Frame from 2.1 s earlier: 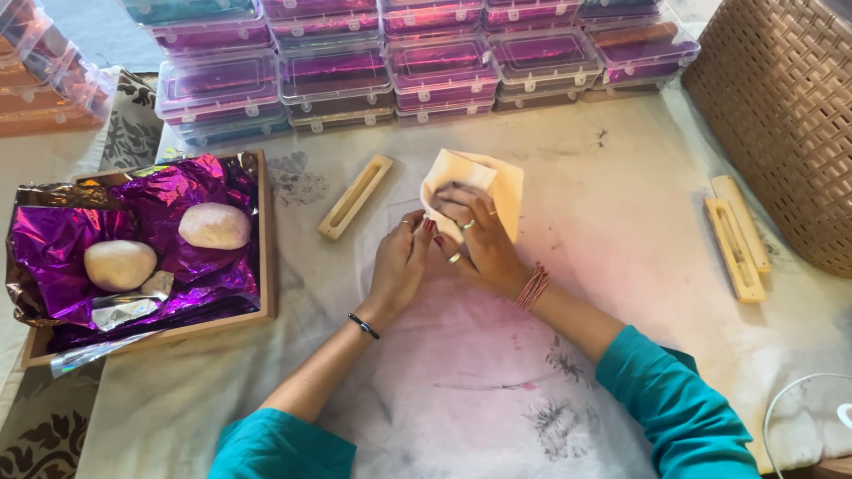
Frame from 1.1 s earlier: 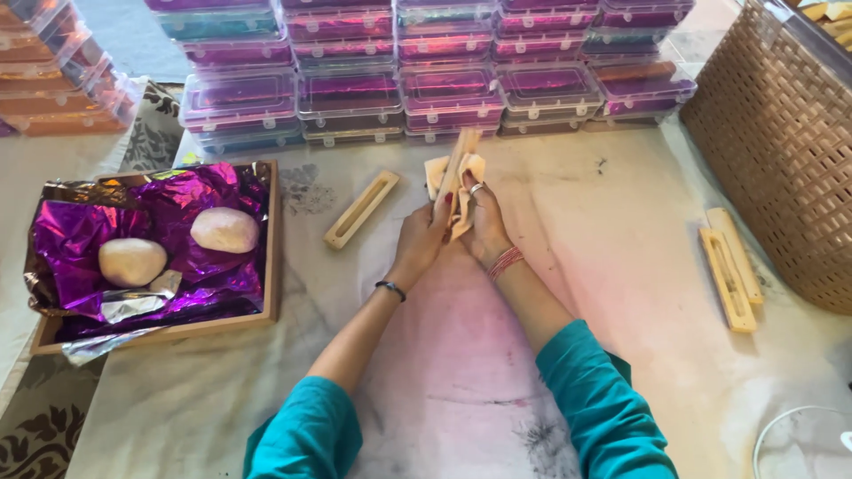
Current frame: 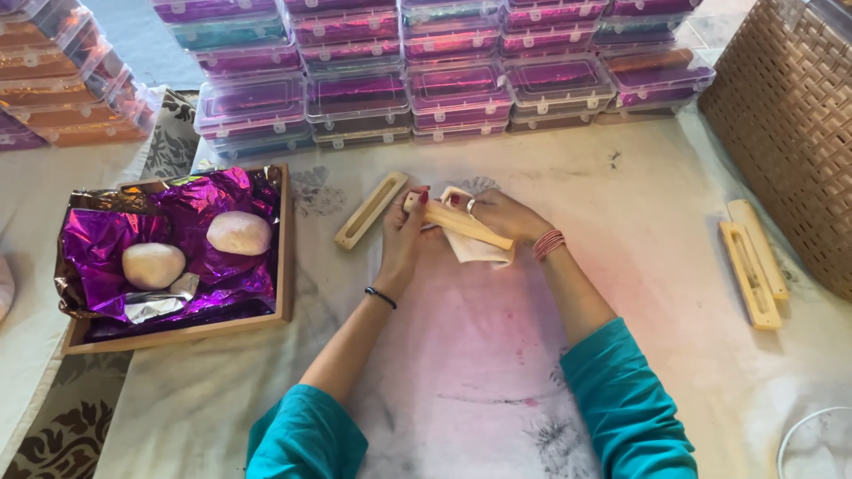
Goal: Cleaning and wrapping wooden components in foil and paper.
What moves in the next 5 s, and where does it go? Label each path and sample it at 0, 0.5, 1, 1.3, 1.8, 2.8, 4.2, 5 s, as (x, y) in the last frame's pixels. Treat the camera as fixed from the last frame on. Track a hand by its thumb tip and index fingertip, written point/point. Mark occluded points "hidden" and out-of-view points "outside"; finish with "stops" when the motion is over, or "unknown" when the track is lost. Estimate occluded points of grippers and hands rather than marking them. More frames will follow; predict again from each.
cream cloth: (474, 237) (499, 159) (494, 171) (514, 167) (527, 173) (498, 166) (509, 166) (551, 150)
slotted wooden piece: (459, 222) (461, 201) (492, 187) (482, 206) (493, 210) (483, 205) (497, 227) (460, 204)
left hand: (422, 198)/(427, 190) (436, 203)/(452, 204) (443, 210)/(456, 198) (445, 213)/(463, 205) (485, 233)/(477, 216) (463, 214)/(469, 256) (475, 246)/(482, 238) (446, 237)/(437, 207)
right hand: (458, 206)/(465, 234) (501, 172)/(501, 154) (484, 174)/(498, 149) (532, 152)/(521, 149) (564, 153)/(532, 148) (532, 140)/(511, 134) (505, 157)/(512, 159) (561, 145)/(555, 147)

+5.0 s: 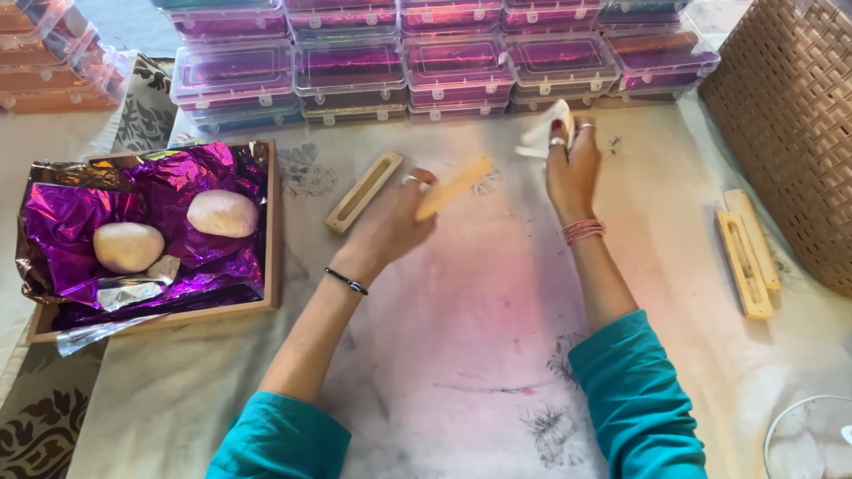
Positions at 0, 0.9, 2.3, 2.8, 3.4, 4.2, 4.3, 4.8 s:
cream cloth: (547, 132) (578, 168) stops
slotted wooden piece: (453, 186) (383, 174) (418, 180) (413, 182) (391, 187) stops
slotted wooden piece: (363, 192) (383, 161) hidden hidden hidden hidden hidden hidden
brown and silver foil sheet: (73, 174) (73, 174) (73, 174) (73, 174) (73, 174) (61, 162) (57, 155) outside
purple foil sheet: (73, 229) (73, 229) (73, 229) (73, 229) (73, 229) (61, 212) (62, 207) (28, 210)
pale oval stone: (129, 246) (129, 246) (129, 246) (129, 246) (129, 246) (120, 238) (125, 237) (192, 254)
left hand: (439, 220)/(429, 189) (382, 199)/(359, 184) (380, 198)/(376, 168) (381, 196)/(363, 154) (62, 195)/(5, 177) (42, 201)/(32, 205) (38, 199)/(22, 201) outside
right hand: (557, 126)/(551, 129) (461, 187)/(469, 161) (459, 194)/(458, 170) (457, 196)/(457, 170) (444, 188)/(456, 142) (451, 182)/(463, 143) stops

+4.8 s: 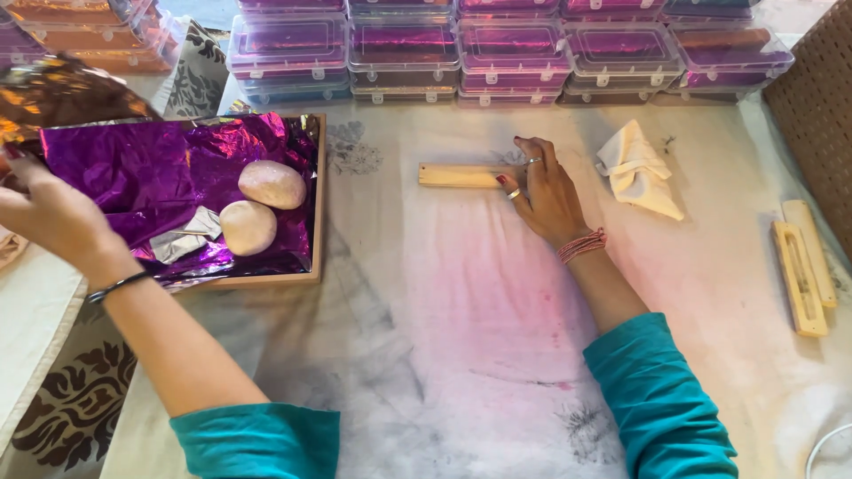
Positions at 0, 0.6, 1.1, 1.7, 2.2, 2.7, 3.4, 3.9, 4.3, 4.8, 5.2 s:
brown and silver foil sheet: (69, 96) (66, 79) (7, 45) (107, 132) (186, 253) (182, 279) (207, 240) (472, 207) (497, 167) (461, 147) (472, 155)
purple foil sheet: (117, 173) (147, 153) (145, 114) (185, 138) (233, 136) (229, 208) (217, 194) stops
left hand: (32, 155)/(37, 157) (106, 131)/(72, 131) (72, 98)/outside (56, 102)/(72, 132) (196, 180)/(181, 181) (222, 249)/(197, 228) (194, 102)/(159, 51) (447, 149)/(466, 115) (503, 198)/(478, 128) (421, 144)/(428, 151) (445, 148)/(453, 145)
right hand: (503, 178)/(518, 139) (504, 179)/(518, 140) (286, 236)/(283, 174) (277, 184)/(243, 147) (331, 174)/(300, 142) (293, 236)/(259, 212) (321, 210)/(312, 170) (482, 179)/(471, 163) (516, 141)/(518, 144) (498, 179)/(499, 149) (488, 166)/(485, 149)

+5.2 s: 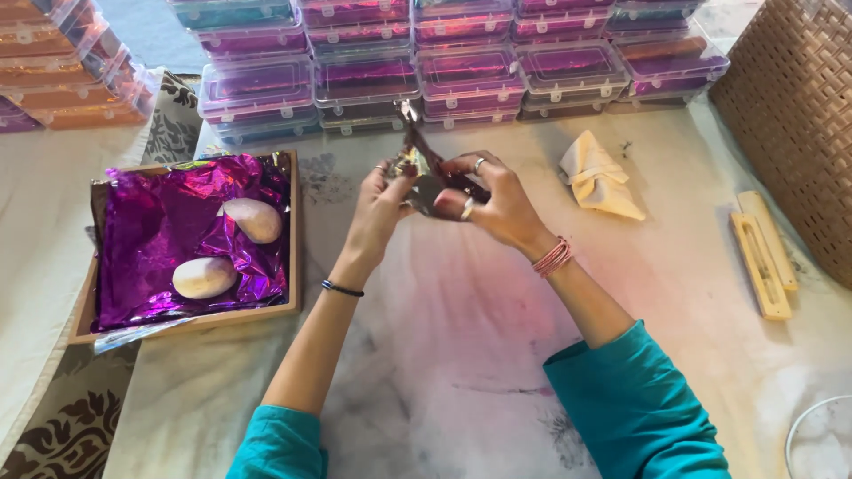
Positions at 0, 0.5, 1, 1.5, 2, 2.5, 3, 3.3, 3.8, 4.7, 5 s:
slotted wooden piece: (446, 195) (446, 195) (446, 195) (446, 195) (446, 195) (446, 195) (454, 192) (477, 182) (502, 179) (464, 238) (473, 228)
brown and silver foil sheet: (433, 176) (466, 157) (461, 231) (425, 219) (442, 248) (422, 248) (423, 253) (428, 238) (465, 216) (460, 196) (460, 196)
left hand: (408, 171)/(416, 168) (393, 191)/(400, 192) (397, 187)/(409, 186) (373, 164)/(375, 169) (382, 179)/(352, 158) (439, 274)/(398, 196) (440, 277)/(394, 195) (447, 271)/(411, 186) (491, 234)/(477, 163) (442, 264)/(431, 207) (434, 248)/(430, 218)
right hand: (448, 185)/(445, 170) (532, 132)/(525, 129) (479, 171)/(472, 167) (478, 215)/(466, 196) (466, 212)/(455, 194) (501, 180)/(502, 174) (478, 207)/(473, 183) (495, 203)/(490, 175) (548, 203)/(549, 168) (497, 258)/(479, 228) (513, 247)/(501, 213)

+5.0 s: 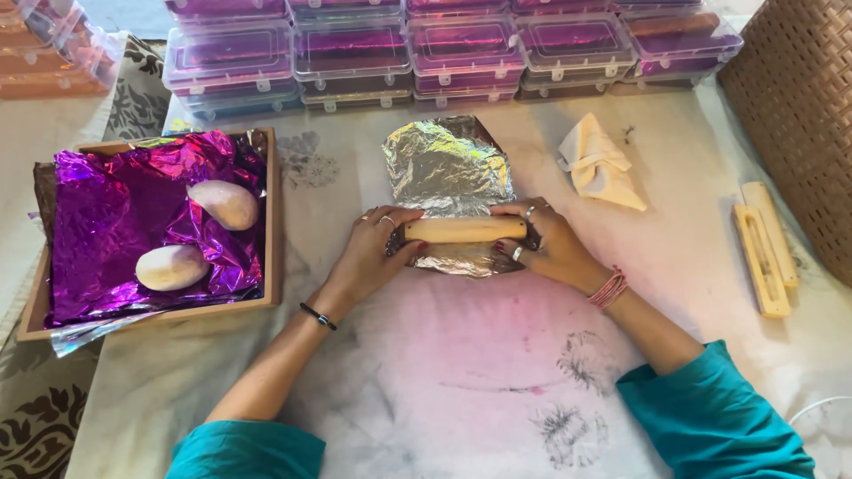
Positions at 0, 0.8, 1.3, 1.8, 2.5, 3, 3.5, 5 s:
left hand: (423, 247)/(419, 215) (414, 249)/(414, 214) (423, 257)/(421, 221) (442, 291)/(435, 254) (422, 242)/(419, 235) (423, 234)/(416, 233) (456, 264)/(469, 231) (460, 252)/(453, 229)
right hand: (506, 247)/(495, 211) (515, 249)/(507, 215) (514, 250)/(508, 218) (515, 247)/(507, 219) (511, 242)/(505, 220) (518, 231)/(515, 230) (520, 229)/(518, 230) (510, 251)/(516, 212)

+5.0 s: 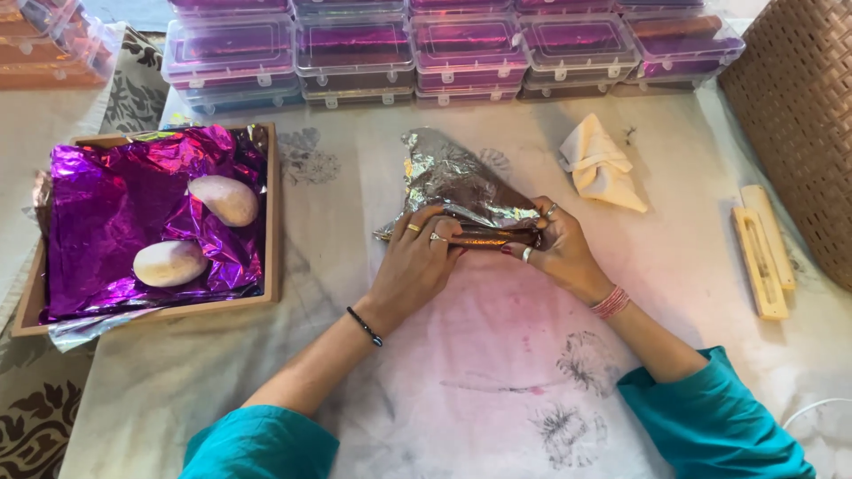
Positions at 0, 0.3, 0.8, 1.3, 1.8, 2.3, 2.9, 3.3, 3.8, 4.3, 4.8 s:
brown and silver foil sheet: (459, 197) (462, 199) (464, 218) (469, 245) (465, 245) (465, 220) (466, 217) (466, 222) (466, 225) (462, 234) (460, 231)
left hand: (460, 251)/(454, 228) (454, 239)/(414, 187) (410, 213)/(413, 219) (433, 256)/(445, 232) (422, 240)/(434, 223) (433, 249)/(439, 227) (434, 246)/(435, 228) (432, 243)/(433, 234) (428, 231)/(431, 224) (433, 243)/(434, 228) (398, 210)/(402, 207)
right hand: (511, 251)/(517, 211) (511, 244)/(517, 219) (520, 238)/(518, 212) (528, 238)/(525, 218) (521, 238)/(508, 218) (518, 232)/(520, 235) (519, 232)/(529, 232) (515, 236)/(514, 227) (512, 244)/(517, 233) (516, 232)/(508, 227) (520, 226)/(513, 222)

